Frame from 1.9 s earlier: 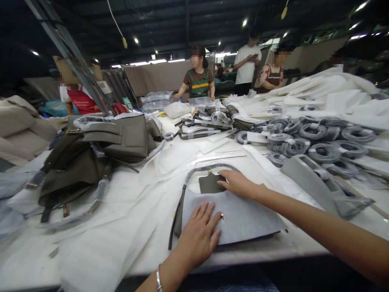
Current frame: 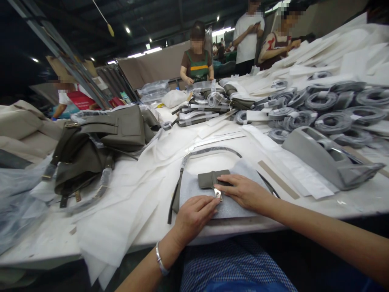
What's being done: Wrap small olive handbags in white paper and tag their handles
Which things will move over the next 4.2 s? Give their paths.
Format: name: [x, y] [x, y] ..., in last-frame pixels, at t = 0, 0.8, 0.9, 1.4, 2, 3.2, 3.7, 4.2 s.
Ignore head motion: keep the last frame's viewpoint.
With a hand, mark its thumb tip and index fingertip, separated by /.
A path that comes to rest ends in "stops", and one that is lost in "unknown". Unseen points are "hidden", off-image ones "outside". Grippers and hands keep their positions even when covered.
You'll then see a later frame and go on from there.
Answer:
left hand: [214, 211]/[220, 200] [214, 211]/[219, 198] [214, 211]/[219, 198] [215, 211]/[222, 201] [215, 210]/[221, 202] [219, 202]/[217, 202] [218, 203]/[217, 204] [218, 199]/[218, 197]
right hand: [226, 193]/[214, 187] [227, 192]/[214, 185] [227, 192]/[214, 185] [227, 195]/[217, 189] [222, 201]/[216, 191] [222, 202]/[217, 196] stops

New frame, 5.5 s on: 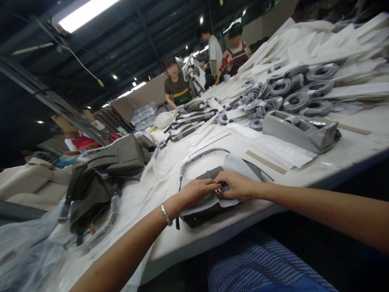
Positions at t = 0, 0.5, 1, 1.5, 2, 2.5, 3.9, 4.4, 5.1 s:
left hand: [213, 193]/[221, 192] [216, 191]/[218, 196] [218, 192]/[216, 195] [218, 190]/[219, 192] [216, 187]/[219, 185] [199, 169]/[197, 171] [151, 286]/[158, 288] [165, 290]/outside [176, 267]/[179, 262]

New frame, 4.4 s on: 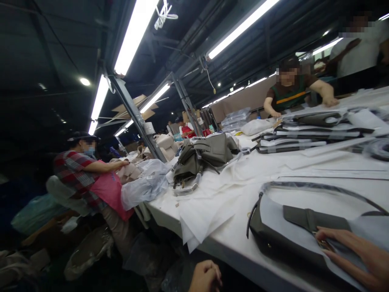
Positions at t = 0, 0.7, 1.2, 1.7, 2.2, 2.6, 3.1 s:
olive handbag in white wrapping sheet: [321, 237] [326, 240] [328, 242] [322, 239] stops
left hand: [218, 269]/[217, 275] [240, 262]/[243, 262] [338, 271]/[337, 257] [338, 284]/[329, 257] [314, 274]/[327, 249] [318, 277]/[329, 250] [319, 276]/[330, 249]

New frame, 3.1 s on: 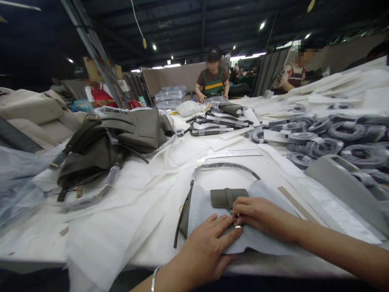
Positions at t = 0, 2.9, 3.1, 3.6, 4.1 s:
folded white foam pad: [236, 153] [257, 157] [256, 160] [234, 217] [236, 216]
left hand: [238, 260]/[245, 229] [222, 238]/[242, 228] [223, 251]/[244, 229] [228, 255]/[243, 233] [227, 256]/[239, 236]
right hand: [238, 219]/[234, 221] [275, 161]/[263, 155] [266, 156]/[257, 145] [251, 236]/[230, 211] [237, 235]/[222, 214]

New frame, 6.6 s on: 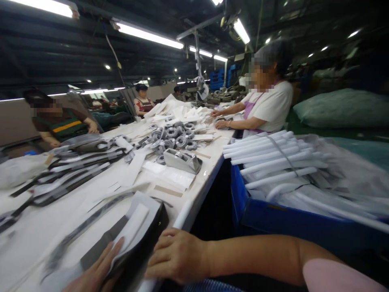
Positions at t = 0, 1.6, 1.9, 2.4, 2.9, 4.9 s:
olive handbag in white wrapping sheet: [115, 243] [115, 243] [115, 243] [115, 243] [108, 261] [73, 255]
folded white foam pad: [131, 230] [131, 230] [131, 230] [131, 230] [119, 250] [68, 260]
left hand: [113, 261]/[123, 236] [106, 291]/[124, 245] [118, 274]/[130, 240] [124, 258]/[132, 238] [117, 270]/[126, 248] [79, 288]/[63, 260]
right hand: [159, 273]/[148, 274] [146, 234]/[130, 237] [146, 233]/[131, 237] unknown

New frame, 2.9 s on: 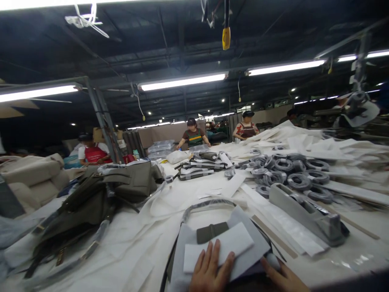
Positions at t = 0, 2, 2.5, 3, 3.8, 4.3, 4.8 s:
olive handbag in white wrapping sheet: [216, 250] [204, 225] [216, 227] [217, 239] [209, 249] stops
folded white foam pad: [218, 248] [198, 224] [206, 227] [216, 236] [211, 249] stops
left hand: [220, 264]/[232, 253] [202, 250]/[204, 223] [218, 263]/[208, 229] [218, 259]/[227, 242] [221, 272]/[227, 255] stops

